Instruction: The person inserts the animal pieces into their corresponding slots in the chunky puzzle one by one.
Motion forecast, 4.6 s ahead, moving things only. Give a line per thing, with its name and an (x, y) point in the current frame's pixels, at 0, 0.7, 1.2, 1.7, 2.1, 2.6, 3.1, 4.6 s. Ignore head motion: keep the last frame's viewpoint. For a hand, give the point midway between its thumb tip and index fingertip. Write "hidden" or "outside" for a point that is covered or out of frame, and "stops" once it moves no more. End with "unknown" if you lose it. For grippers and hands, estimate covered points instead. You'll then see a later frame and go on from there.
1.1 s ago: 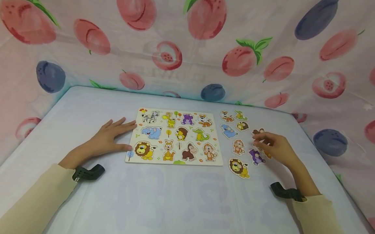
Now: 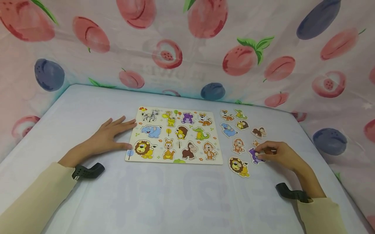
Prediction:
purple hippo puzzle piece: (256, 155) (256, 155) (255, 155) (255, 156) (255, 155) (254, 151) (247, 142) (221, 123)
right hand: (257, 154) (256, 154) (256, 155) (255, 155) (255, 153) (254, 149) (245, 141) (220, 122)

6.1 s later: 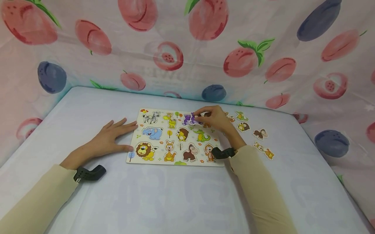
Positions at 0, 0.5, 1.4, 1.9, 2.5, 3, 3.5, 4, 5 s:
right hand: (195, 117) (191, 116) (189, 118) (189, 118) (188, 118) (188, 119) (188, 119) (188, 119) (210, 109)

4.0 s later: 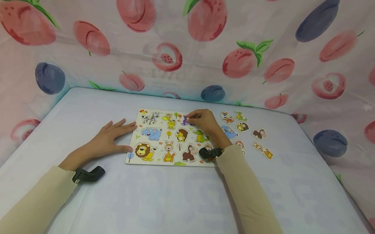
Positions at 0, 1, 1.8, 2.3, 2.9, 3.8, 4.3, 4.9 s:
right hand: (187, 119) (209, 110) (229, 113) (229, 116) (227, 117) (226, 117) (226, 116) (222, 113)

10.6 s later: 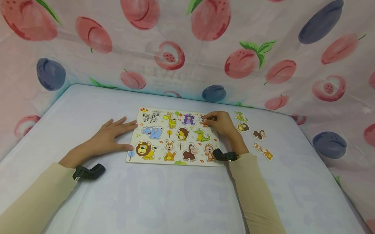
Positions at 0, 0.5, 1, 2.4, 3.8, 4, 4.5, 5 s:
blue elephant puzzle piece: hidden hidden hidden (230, 132) (229, 132) (229, 132) (228, 129) (222, 124)
right hand: (204, 120) (204, 120) (204, 120) (229, 124) (229, 130) (229, 129) (229, 126) (223, 122)

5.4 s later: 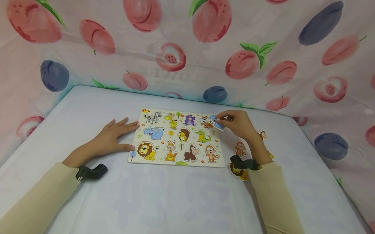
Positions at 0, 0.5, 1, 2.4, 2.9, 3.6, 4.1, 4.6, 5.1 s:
blue elephant puzzle piece: (217, 122) (207, 121) (199, 121) (171, 125) (162, 128) (153, 130) (152, 132) stops
right hand: (217, 120) (207, 119) (200, 119) (171, 123) (161, 126) (154, 127) (152, 129) stops

